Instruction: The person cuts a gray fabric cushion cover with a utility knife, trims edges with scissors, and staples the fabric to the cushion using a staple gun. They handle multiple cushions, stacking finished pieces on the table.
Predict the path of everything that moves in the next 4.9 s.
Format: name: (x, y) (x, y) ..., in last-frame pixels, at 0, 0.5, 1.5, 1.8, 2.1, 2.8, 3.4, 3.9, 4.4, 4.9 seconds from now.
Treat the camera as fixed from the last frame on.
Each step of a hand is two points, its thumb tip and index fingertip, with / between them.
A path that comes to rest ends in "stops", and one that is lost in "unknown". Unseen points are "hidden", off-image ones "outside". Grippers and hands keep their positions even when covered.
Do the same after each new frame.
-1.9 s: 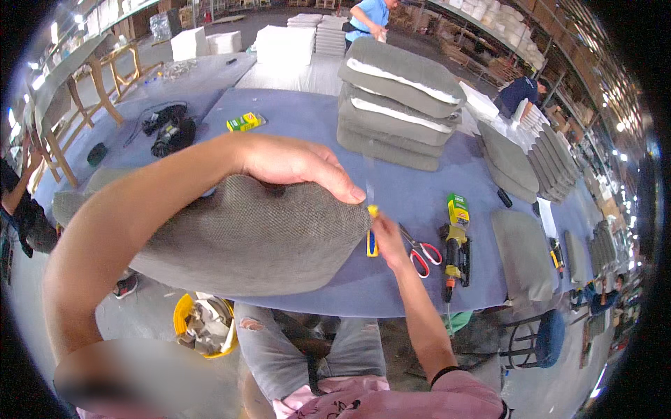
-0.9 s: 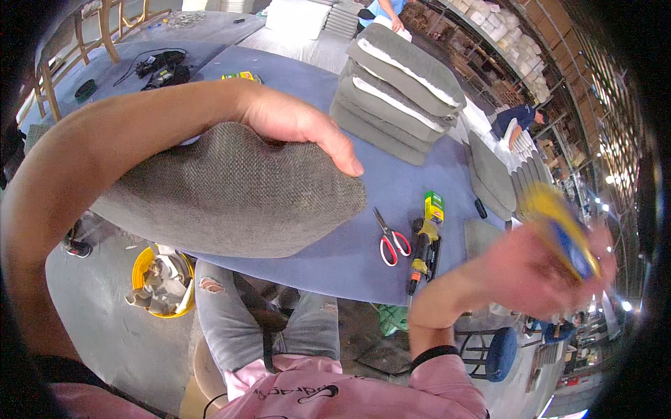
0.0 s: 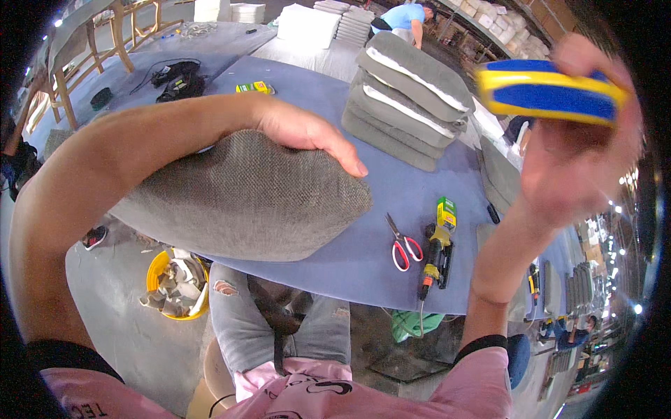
gray fabric seat cushion: (246, 199) (241, 221) (237, 282) (231, 300) (242, 291) (224, 299) (236, 306) (227, 305) (226, 322) (220, 322)
yellow and blue screwdriver: (561, 94) (474, 148) (353, 233) stops
yellow and black pneumatic staple gun: (437, 255) (437, 255) (437, 255) (419, 298) (361, 314) (355, 321) hidden hidden hidden hidden
left hand: (362, 174)/(357, 191) (388, 192)/(373, 208) (348, 289)/(347, 283) (320, 287)/(311, 287) (325, 277)/(316, 278) (338, 297)/(333, 295) (361, 303)/(351, 289) (353, 302)/(348, 289) (358, 308)/(352, 288) (345, 316)/(340, 304)
right hand: (569, 125)/(551, 77) (439, 123)/(436, 120) (436, 246)/(442, 229) (406, 309)/(401, 293) (351, 331)/(350, 305) (355, 343)/(357, 318) (392, 298)/(394, 279) (295, 292)/(283, 272) (270, 259)/(266, 264) (260, 277)/(259, 276)

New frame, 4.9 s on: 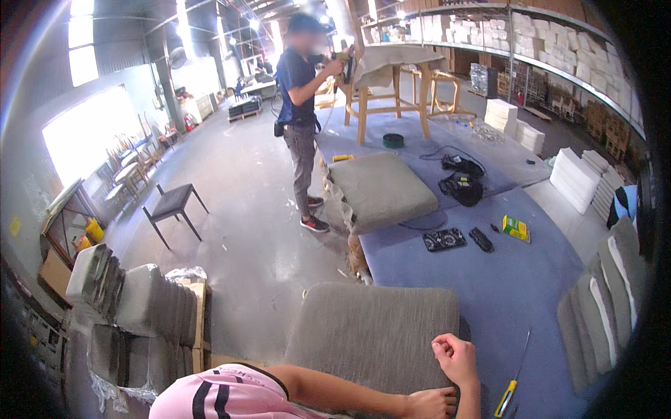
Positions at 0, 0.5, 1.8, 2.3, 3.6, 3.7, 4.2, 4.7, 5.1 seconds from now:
gray fabric seat cushion: (375, 337) (369, 346) (332, 360) (350, 351) (372, 360) (363, 362) (352, 355) (365, 349) (401, 332)
left hand: outside outside (434, 321)/(441, 298) (432, 310)/(436, 293) (432, 314)/(435, 291) (425, 323)/(431, 303) (300, 362)/(309, 343) (298, 373)/(301, 349) (360, 351)/(369, 320)
right hand: (437, 344)/(437, 343) (439, 341)/(437, 342) (355, 327)/(338, 312) (439, 338)/(366, 324) (357, 291)/(351, 297) (343, 268)/(340, 272) (259, 236)/(264, 228) (460, 379)/(467, 374) unknown

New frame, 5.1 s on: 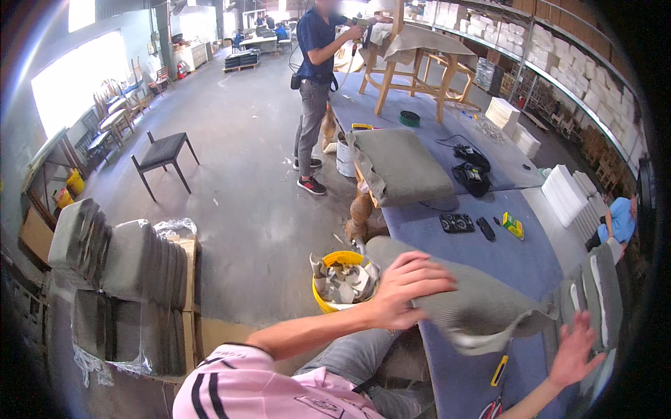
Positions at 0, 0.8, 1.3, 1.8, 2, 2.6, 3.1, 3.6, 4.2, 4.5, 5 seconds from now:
gray fabric seat cushion: (472, 299) (488, 289) (491, 273) (491, 271) (485, 268) (487, 271) (488, 272) (494, 294) (479, 301) (547, 271) (512, 275)
left hand: (432, 317)/(448, 289) (473, 260)/(482, 246) (474, 251)/(469, 235) (478, 262)/(482, 249) (478, 255)/(478, 240) (479, 256)/(478, 244) (473, 267)/(475, 243) (484, 289)/(487, 272) (480, 294)/(472, 242) (598, 252)/(592, 246) (544, 303)/(540, 303)
right hand: (600, 354)/(587, 320) (473, 237)/(490, 210) (469, 206)/(477, 187) (501, 262)/(498, 243) (501, 261)/(501, 241) (497, 253)/(504, 243) (490, 250)/(497, 245) (493, 271)/(504, 269) (490, 282)/(494, 301) (573, 263)/(555, 274) (535, 301)/(518, 310)

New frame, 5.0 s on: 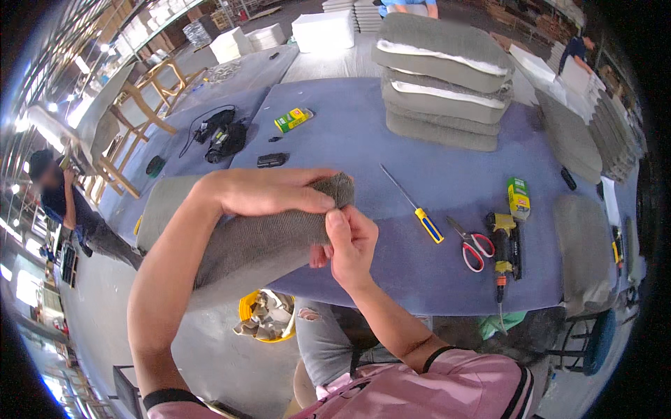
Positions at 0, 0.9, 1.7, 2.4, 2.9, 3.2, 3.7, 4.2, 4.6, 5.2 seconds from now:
gray fabric seat cushion: (267, 243) (318, 275) (309, 268) (303, 241) (288, 236) (278, 248) (285, 252) (254, 263) (222, 243) (255, 224)
yellow and blue screwdriver: (421, 215) (450, 85) (461, 92) (429, 202) (434, 230) stops
yellow and black pneumatic staple gun: (505, 246) (505, 246) (505, 246) (505, 246) (505, 245) (491, 258) (402, 278) (400, 252) (477, 261) hidden
left hand: (338, 210)/(352, 190) (356, 252)/(341, 224) (366, 240)/(335, 227) (368, 197)/(365, 159) (359, 198)/(362, 155) (352, 207)/(348, 165) (338, 216)/(340, 178) (322, 204)/(336, 165) (271, 166)/(264, 169) (294, 355)/(278, 347)
right hand: (332, 211)/(331, 238) (447, 71)/(424, 77) (605, 61)/(552, 15) (423, 188)/(433, 186) (496, 233)/(515, 205) (466, 249)/(473, 211) (370, 270)/(385, 218) (362, 265)/(393, 204) (455, 255)/(467, 230) (440, 248)/(446, 220)

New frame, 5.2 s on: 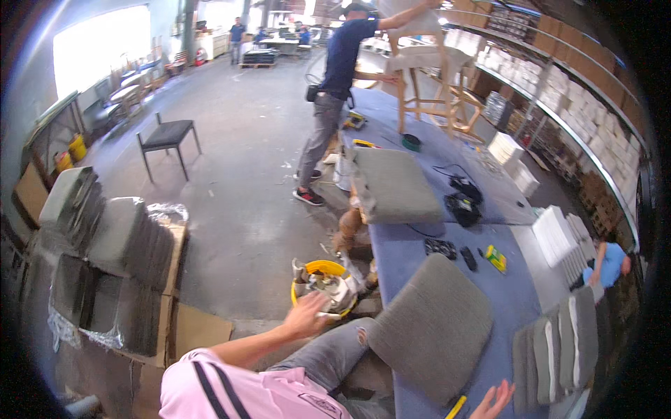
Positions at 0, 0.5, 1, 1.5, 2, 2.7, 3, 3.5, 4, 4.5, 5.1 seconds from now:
left hand: (333, 325)/(332, 308) (310, 335)/(302, 341) (308, 335)/(304, 338) (308, 325)/(303, 330) stops
right hand: (495, 387)/(508, 381) (428, 248)/(429, 253) (406, 202)/(409, 198) (397, 208)/(401, 198) stops

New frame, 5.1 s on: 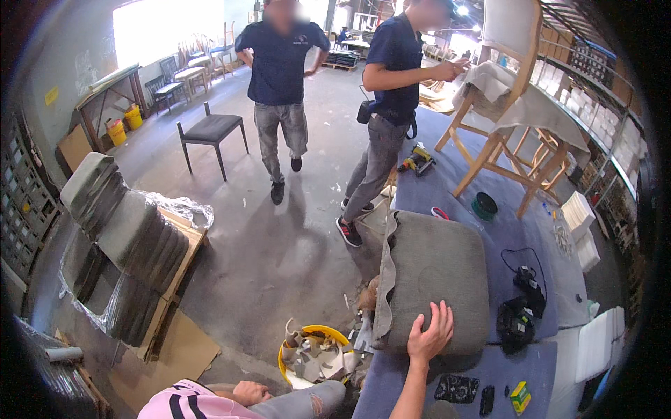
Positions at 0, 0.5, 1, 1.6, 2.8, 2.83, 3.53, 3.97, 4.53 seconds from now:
right hand: (421, 317)/(434, 305) (446, 321)/(451, 310) (441, 323)/(441, 315) (435, 320)/(436, 313) (435, 321)/(438, 314) (435, 322)/(438, 315) (434, 317)/(435, 319) (437, 320)/(441, 314) (433, 322)/(434, 314)

